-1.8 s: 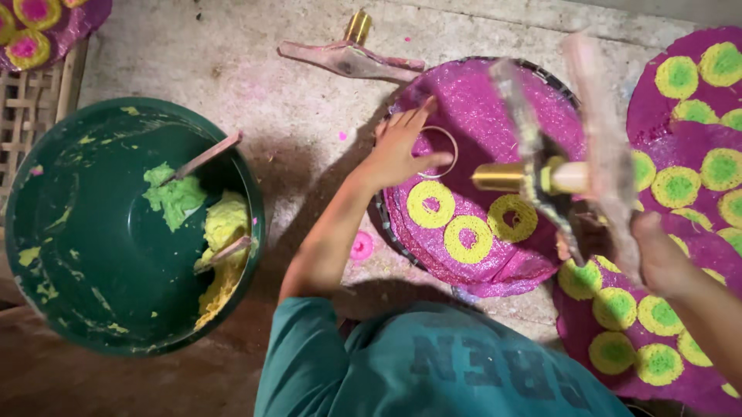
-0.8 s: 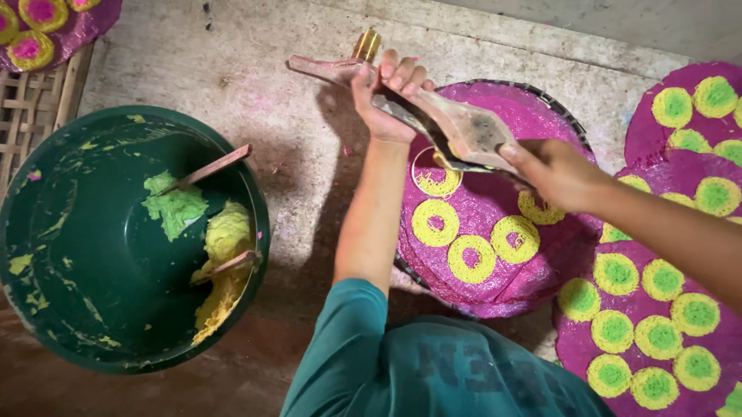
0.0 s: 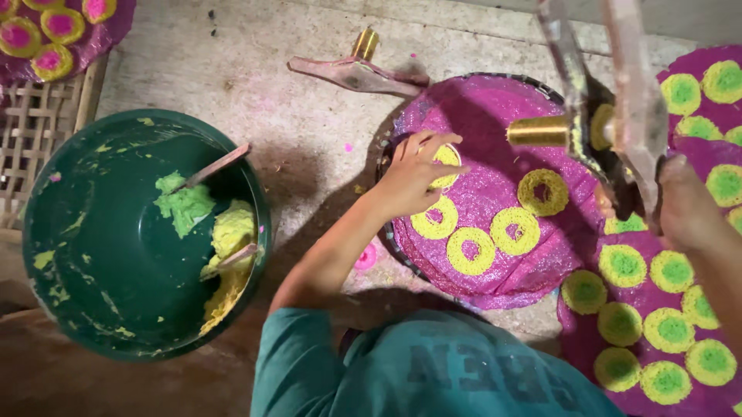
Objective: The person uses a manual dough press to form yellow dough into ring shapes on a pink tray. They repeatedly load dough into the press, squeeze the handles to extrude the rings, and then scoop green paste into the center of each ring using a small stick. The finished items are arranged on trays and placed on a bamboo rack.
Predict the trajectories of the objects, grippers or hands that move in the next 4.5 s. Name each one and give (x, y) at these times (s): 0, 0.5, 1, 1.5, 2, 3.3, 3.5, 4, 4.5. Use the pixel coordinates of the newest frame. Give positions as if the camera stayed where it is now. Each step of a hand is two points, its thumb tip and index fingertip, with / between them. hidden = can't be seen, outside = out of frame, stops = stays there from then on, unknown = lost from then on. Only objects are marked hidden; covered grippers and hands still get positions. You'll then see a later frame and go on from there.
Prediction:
wooden dough press with dark handle and brass barrel (yellow dough): (597, 127) (651, 195) (662, 216) (669, 220) (538, 215) (548, 190) (641, 196) (682, 268) outside
thin white ring mold: (439, 164) (440, 179) (442, 182) (484, 202) hidden (485, 208) (483, 211) (519, 176) (524, 241)
left hand: (434, 192)/(461, 176) (437, 183)/(440, 182) (449, 198)/(434, 148) (486, 231)/(481, 162) (455, 122)/(486, 130) (444, 131)/(484, 131) (490, 230)/(474, 169) (527, 205)/(524, 114) outside
right hand: (673, 151)/(608, 175) (732, 248)/(639, 235) (732, 275)/(630, 239) outside/(637, 244) (583, 228)/(571, 271) (612, 207)/(616, 234) (713, 236)/(663, 259) (703, 324)/(646, 320) outside/(532, 403)

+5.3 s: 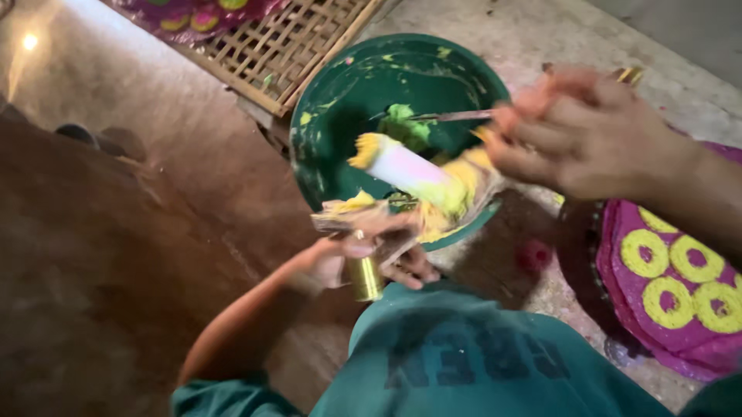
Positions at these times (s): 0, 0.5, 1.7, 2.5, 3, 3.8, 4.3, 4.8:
wooden dough press with dark handle and brass barrel (yellow dough): (388, 214) (341, 212) (321, 195) (327, 175) (338, 166) (370, 163) (356, 118) (362, 102)
wooden stick for yellow dough: (428, 194) (432, 194) (457, 211) (422, 223) (420, 224) (412, 186) (406, 156) (422, 158)
lump of yellow dough: (450, 208) (424, 214) (413, 207) (415, 207) (428, 205) (402, 202) (408, 201) (408, 201)
left hand: (363, 250)/(409, 224) (341, 201)/(337, 181) (361, 181)/(322, 155) (361, 173)/(320, 149) (366, 157)/(327, 131) (399, 180)/(394, 133) (375, 127)/(354, 88) (373, 117)/(350, 75)
right hand: (524, 151)/(509, 146) (478, 199)/(457, 186) (488, 226)/(471, 217) (439, 257)/(420, 217) (447, 246)/(429, 218) (432, 187)/(407, 170) (422, 187)/(405, 152) (442, 181)/(429, 157)

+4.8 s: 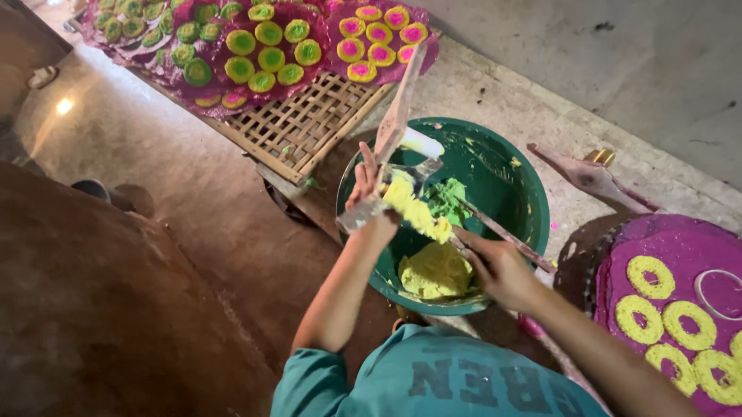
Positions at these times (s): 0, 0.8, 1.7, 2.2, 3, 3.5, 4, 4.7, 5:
wooden dough press with dark handle and brass barrel (yellow dough): (392, 180) (392, 218) (407, 219) (375, 178) (358, 174) (682, 401) outside outside outside
round tray with pink liner: (678, 315) (678, 315) (678, 315) (678, 315) (678, 315) (678, 315) (678, 315) (627, 333) (648, 334)
wooden stick for yellow dough: (446, 233) (446, 227) (441, 233) (432, 239) (441, 237) (448, 259) (455, 282) stops
left hand: (401, 193)/(383, 157) (412, 235)/(403, 192) (407, 228)/(404, 184) (394, 194)/(376, 165) (384, 204)/(380, 193) (616, 414)/(625, 375) outside (598, 237)/(596, 233) (559, 312)/(549, 287)
right hand: (469, 257)/(456, 234) (528, 248)/(507, 223) (474, 253)/(472, 245) (455, 259)/(442, 235) (480, 275)/(468, 243) outside outside outside outside

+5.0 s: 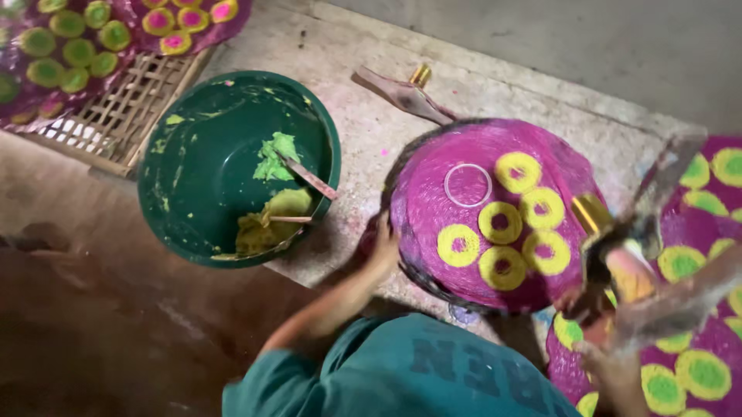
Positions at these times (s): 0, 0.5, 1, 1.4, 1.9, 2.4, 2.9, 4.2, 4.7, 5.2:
wooden dough press with dark handle and brass barrel (yellow dough): (632, 272) (581, 258) (561, 250) (488, 220) (486, 166) (474, 161) (463, 156) (663, 314) (468, 258) (461, 216)
thin white ring mold: (468, 185) (468, 185) (448, 199) (446, 194) (444, 188) (444, 188) (444, 188) (444, 248) (439, 242) (433, 237)
round tray with pink liner: (496, 215) (483, 208) stops
left hand: (400, 223)/(390, 203) (437, 246)/(408, 191) (454, 218)/(430, 162) (423, 148)/(474, 118) (416, 115)/(430, 100) (409, 115)/(421, 112) (401, 100)/(415, 102) (444, 279)/(442, 216) (426, 160)/(458, 147) (377, 152)/(402, 157)
right hand: (571, 335)/(595, 307) (541, 336)/(552, 288) (531, 331)/(529, 285) (541, 264)/(509, 283) (548, 191)/(542, 219) (515, 182)/(512, 221) (504, 191)/(495, 212) (646, 357)/(624, 338) (519, 295)/(493, 311) (512, 240)/(518, 282)

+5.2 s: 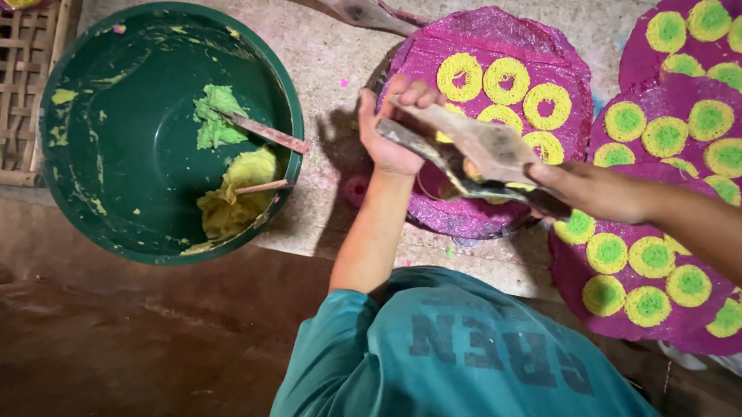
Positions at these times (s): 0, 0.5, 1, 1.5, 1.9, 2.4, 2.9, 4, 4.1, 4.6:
wooden dough press with dark handle and brass barrel (yellow dough): (481, 156) (468, 147) (439, 151) (473, 131) (648, 10) (549, 1) (214, 63) stops
pinkish wooden dough press with brass barrel (green dough): (362, 10) (362, 10) (362, 10) (362, 10) (362, 10) (362, 10) outside (251, 414) (246, 384) (42, 243)
thin white ring mold: (439, 180) (439, 180) (439, 180) (439, 180) (435, 194) (329, 206) (323, 208) (345, 183) stops
left hand: (362, 90)/(397, 93) (374, 94)/(393, 99) (344, 95)/(367, 103) (375, 87)/(396, 81) (445, 221)/(417, 163) (352, 223)/(306, 193) (339, 232)/(292, 213) (237, 415)/(255, 379) (223, 379)/(238, 347) (47, 289)/(63, 265)
right hand: (534, 169)/(536, 208) (519, 166)/(533, 191) (489, 172)/(490, 181) (495, 165)/(506, 151) (575, 34)/(596, 26) (551, 44)/(575, 30) (384, 25)/(393, 1) (287, 412)/(303, 361) (291, 375)/(293, 337) (95, 126)/outside

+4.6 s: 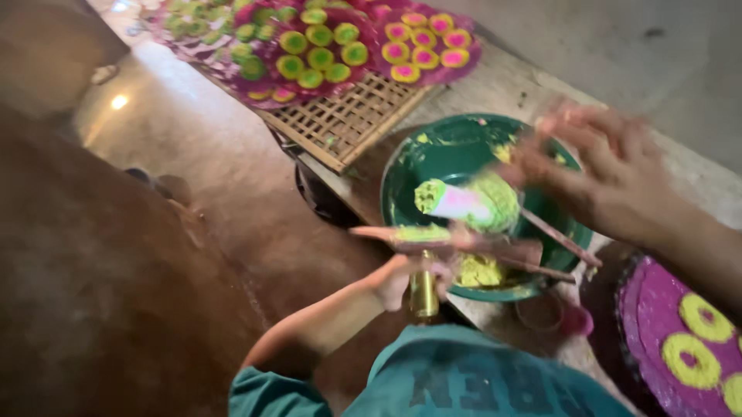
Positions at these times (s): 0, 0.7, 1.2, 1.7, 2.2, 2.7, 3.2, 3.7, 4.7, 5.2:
pinkish wooden dough press with brass barrel (green dough): (446, 232) (402, 186) (405, 183) (414, 177) (395, 177) (398, 156) (406, 155) (385, 180) outside outside
flat pinkish stick for green dough: (559, 237) (511, 203) (483, 224) (514, 216) (456, 211) (470, 209) (478, 209) (472, 208) (529, 235) (529, 235)
lump of green dough: (491, 217) (473, 209) (474, 210) (450, 211) (462, 199) (467, 206) (462, 205) (460, 208) (459, 223) (459, 223)
left hand: (432, 260)/(446, 252) (413, 220)/(397, 201) (416, 218)/(402, 198) (410, 200)/(400, 172) (420, 211)/(414, 188) (411, 178)/(400, 157) (420, 188)/(405, 160) (388, 212)/(385, 191) (597, 369)/(603, 341) outside
right hand: (568, 197)/(551, 163) (533, 216)/(525, 211) (486, 241)/(480, 235) (539, 210)/(526, 214) (515, 237)/(491, 215) (487, 234)/(478, 210) (516, 221)/(508, 218) (517, 229)/(503, 209) outside outside

